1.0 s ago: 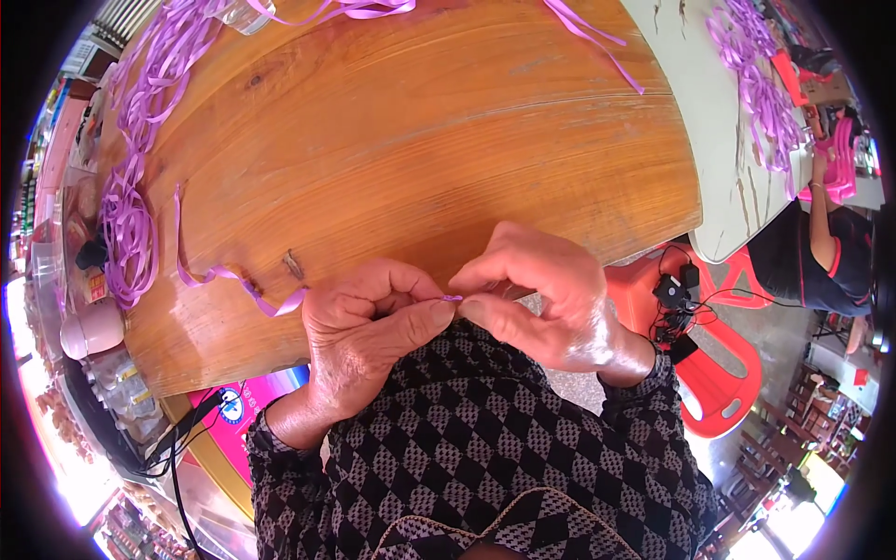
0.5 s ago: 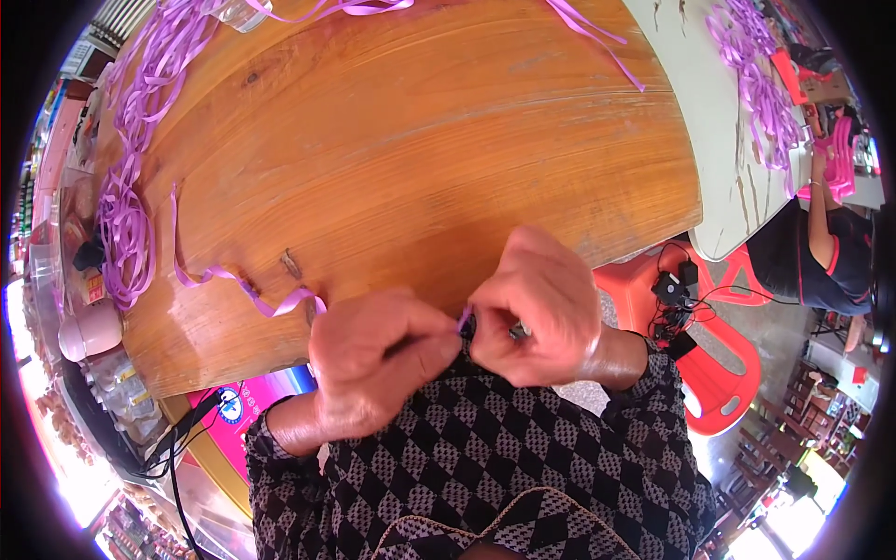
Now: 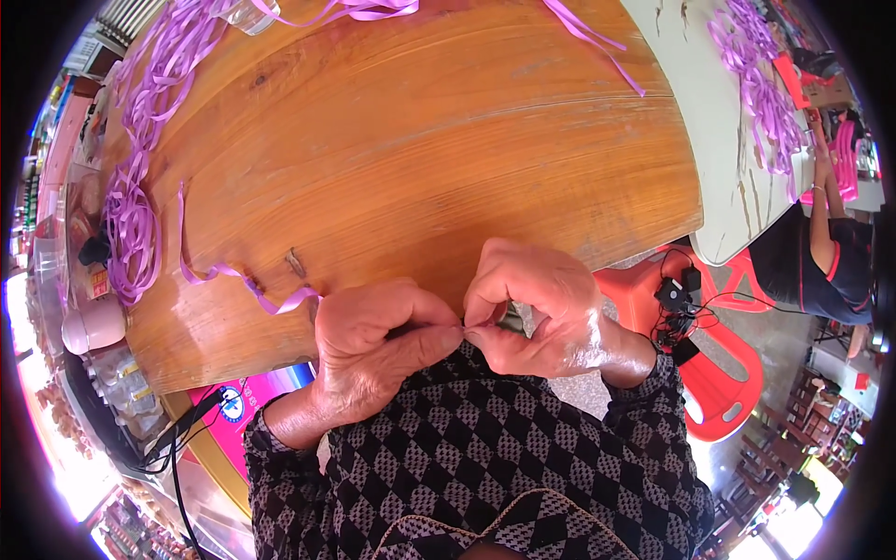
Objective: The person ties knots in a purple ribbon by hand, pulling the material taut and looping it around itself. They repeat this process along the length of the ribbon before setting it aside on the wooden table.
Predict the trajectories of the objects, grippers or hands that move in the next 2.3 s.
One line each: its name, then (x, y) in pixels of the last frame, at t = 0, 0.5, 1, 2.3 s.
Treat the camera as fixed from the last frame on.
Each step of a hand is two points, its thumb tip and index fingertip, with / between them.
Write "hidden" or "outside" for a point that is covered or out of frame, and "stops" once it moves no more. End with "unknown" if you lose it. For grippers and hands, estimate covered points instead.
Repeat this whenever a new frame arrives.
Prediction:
purple ribbon strip: (294, 300) (399, 285) (375, 284) (375, 224)
left hand: (457, 336)/(447, 327) (387, 312)/(371, 300) (364, 292)/(360, 272) (142, 321)/(145, 328)
right hand: (471, 332)/(478, 321) (624, 211)/(625, 206) (400, 299)/(349, 250) (718, 159)/(708, 155)

